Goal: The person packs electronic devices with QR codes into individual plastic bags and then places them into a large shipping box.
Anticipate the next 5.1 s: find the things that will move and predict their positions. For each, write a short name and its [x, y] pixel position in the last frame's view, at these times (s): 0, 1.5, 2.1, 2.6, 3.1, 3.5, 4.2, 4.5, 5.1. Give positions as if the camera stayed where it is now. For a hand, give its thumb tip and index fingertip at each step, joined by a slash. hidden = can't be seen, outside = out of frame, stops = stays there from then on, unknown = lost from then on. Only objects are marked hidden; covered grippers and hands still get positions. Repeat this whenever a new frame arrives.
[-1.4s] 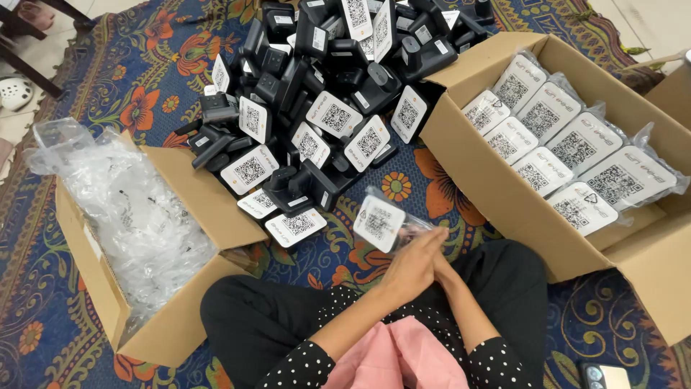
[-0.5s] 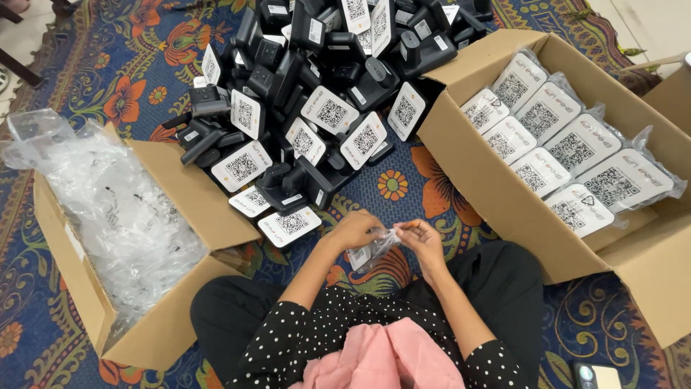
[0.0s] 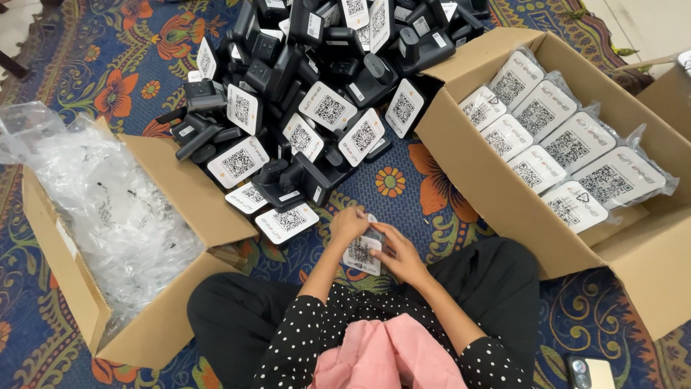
QR code device in clear plastic wrap: [364, 252] [533, 81] [485, 103] [476, 98] stops
clear plastic bag: hidden hidden hidden hidden hidden hidden [172, 235] [135, 196] [321, 175]
left hand: [362, 219]/[363, 217] [484, 114]/[480, 86] [486, 129]/[477, 115] [400, 198]/[401, 176] [195, 224]/[183, 229] [212, 222]/[183, 227] [191, 245]/[181, 243] [181, 219]/[165, 196] [282, 221]/[286, 209]
right hand: [371, 252]/[372, 225] [518, 106]/[550, 84] [485, 134]/[504, 104] [471, 162]/[487, 126] [204, 250]/[185, 225] [217, 243]/[183, 228] [182, 246]/[186, 236] [184, 238]/[175, 214] [384, 148]/[374, 154]

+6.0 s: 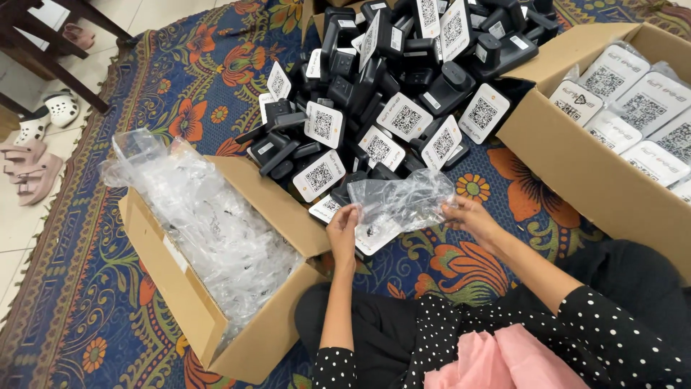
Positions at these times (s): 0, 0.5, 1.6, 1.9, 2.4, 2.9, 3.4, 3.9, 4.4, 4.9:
black device with white QR code face: [388, 195] [388, 195] [388, 195] [388, 195] [388, 195] [388, 195] [388, 195] [388, 195] [388, 195] [410, 213]
clear plastic bag: [402, 202] [408, 205] [404, 199] [361, 197] [369, 195] [368, 203] [383, 51] [346, 182] [352, 188] [372, 191]
left hand: [354, 210]/[357, 205] [353, 209]/[359, 217] [373, 215]/[371, 191] [339, 212]/[377, 208] [338, 209]/[365, 194] [355, 213]/[383, 210] [319, 214]/[322, 201] [355, 212]/[346, 193] [351, 210]/[347, 201] [362, 218]/[364, 210]
right hand: [444, 207]/[438, 205] [454, 199]/[445, 198] [453, 175]/[444, 182] [418, 186]/[426, 163] [371, 242]/[392, 186] [389, 225]/[386, 195] [425, 91]/[416, 63] [380, 201]/[364, 190] [376, 217]/[369, 190] [421, 227]/[414, 212]

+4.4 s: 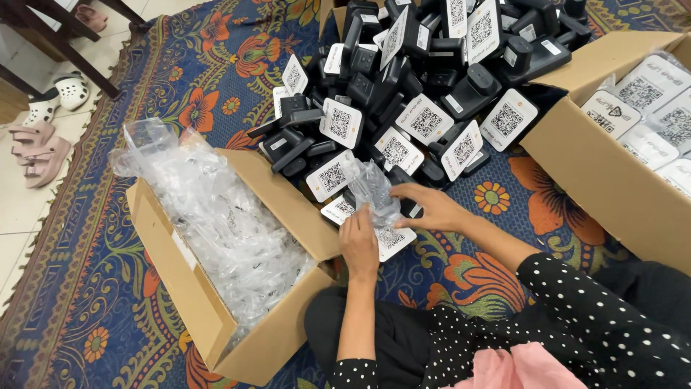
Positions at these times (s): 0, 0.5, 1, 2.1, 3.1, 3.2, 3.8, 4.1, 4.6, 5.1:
black device with white QR code face: [406, 199] [428, 218] [474, 246] [512, 238] [511, 224] [516, 219] [535, 205] [524, 205] [505, 209] [478, 243]
clear plastic bag: [373, 192] [394, 196] [422, 222] [504, 204] [515, 184] [519, 186] [526, 185] [523, 211] [507, 211] [483, 239]
left hand: [370, 215]/[366, 205] [382, 224]/[385, 216] [424, 247]/[425, 233] [490, 203]/[486, 196] [541, 248]/[552, 233] [547, 252]/[556, 240] [512, 225]/[515, 217] [526, 283]/[537, 270] [539, 258]/[549, 238] [544, 250]/[536, 247]
right hand: [397, 224]/[390, 195] [441, 235]/[434, 218] [494, 273]/[490, 239] [538, 235]/[517, 228] [520, 245]/[525, 234] [529, 245]/[534, 228] [546, 232]/[536, 219] [533, 233]/[526, 223] [518, 240]/[511, 234] [498, 250]/[493, 244]

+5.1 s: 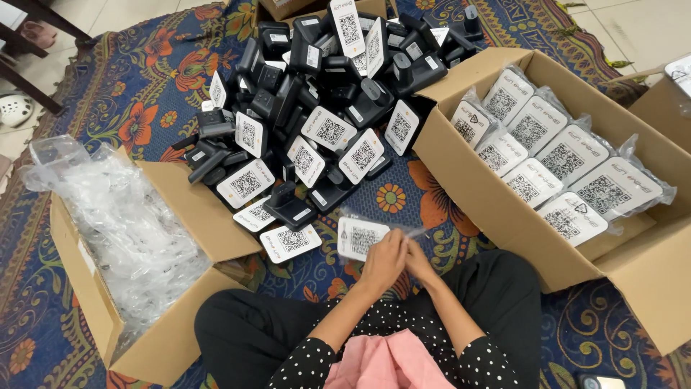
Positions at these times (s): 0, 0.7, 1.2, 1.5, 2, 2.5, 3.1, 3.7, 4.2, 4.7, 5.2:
black device with white QR code face: [365, 240] [366, 263] [369, 262] [374, 260] [523, 150] [505, 143] [492, 154] hidden hidden [491, 152] [491, 152]
clear plastic bag: [373, 237] [371, 257] [370, 259] [374, 257] [523, 150] [506, 141] [492, 152] hidden hidden [491, 151] [491, 151]
clear plastic bag: hidden hidden hidden hidden hidden hidden hidden [183, 255] [159, 202] [311, 205] [329, 212]
left hand: [407, 243]/[402, 241] [376, 232]/[374, 234] [387, 234]/[382, 228] [390, 233]/[371, 234] [452, 153]/[467, 151] [497, 172]/[503, 156] [449, 187]/[462, 164] [191, 261]/[185, 247] [197, 230]/[186, 221] [288, 223]/[289, 207] [291, 217]/[290, 206]
right hand: [396, 247]/[394, 242] [385, 242]/[382, 237] [393, 234]/[385, 227] [409, 231]/[412, 213] [511, 168]/[522, 154] [501, 172]/[521, 137] [501, 175]/[502, 171] [220, 263]/[216, 244] [217, 290]/[216, 276] [372, 194]/[376, 187] [359, 183]/[362, 186]

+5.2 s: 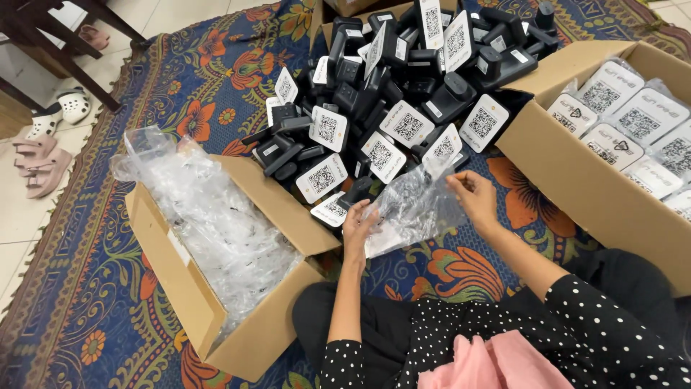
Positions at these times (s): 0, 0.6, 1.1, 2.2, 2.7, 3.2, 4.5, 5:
clear plastic bag: [413, 209] [400, 210] [409, 214] [428, 225] [412, 224] [428, 202] [319, 144] [343, 173]
left hand: [375, 212]/[370, 202] [342, 209]/[343, 212] [347, 210]/[346, 208] [405, 226]/[402, 225] [422, 235]/[419, 229] [454, 265]/[452, 255] [229, 115]/[239, 129] [259, 147]/[270, 157]
right hand: [448, 179]/[448, 182] [450, 181]/[457, 195] [439, 201]/[431, 194] [431, 205]/[437, 192] [427, 239]/[414, 227] [424, 208]/[414, 189] [420, 107]/[387, 91] [357, 180]/[347, 134]

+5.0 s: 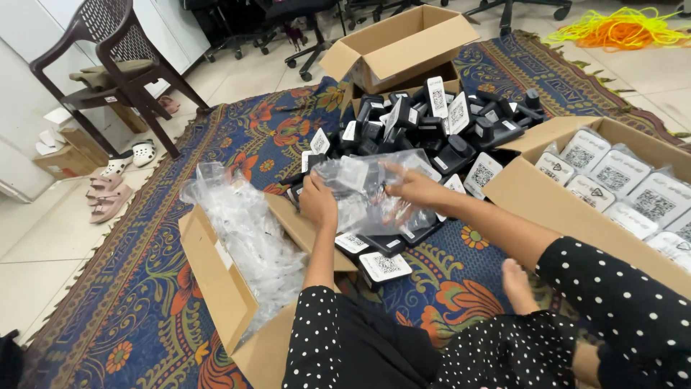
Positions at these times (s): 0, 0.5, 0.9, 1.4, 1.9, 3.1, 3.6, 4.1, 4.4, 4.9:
black device with white QR code face: [383, 239] [383, 239] [383, 239] [383, 239] [388, 225] [420, 225] [392, 211] [385, 222] [392, 228] [408, 232]
clear plastic bag: [375, 192] [360, 213] [350, 211] [350, 220] [346, 211] [353, 225] [367, 201] [343, 214] [348, 226] [372, 226]
left hand: [313, 171]/[318, 182] [341, 199]/[326, 197] [387, 215]/[362, 207] [370, 222]/[369, 214] [355, 214]/[354, 207] [375, 235]/[365, 231] [370, 196]/[366, 185] [367, 193]/[370, 189] [371, 218]/[376, 199] [396, 231]/[397, 212]
right hand: [388, 190]/[381, 160] [385, 219]/[387, 200] [379, 232]/[377, 205] [384, 245]/[378, 225] [390, 255]/[398, 233] [440, 230]/[436, 230] [420, 209]/[408, 211] [408, 224]/[404, 226] [410, 225]/[405, 230] [424, 230]/[419, 229]

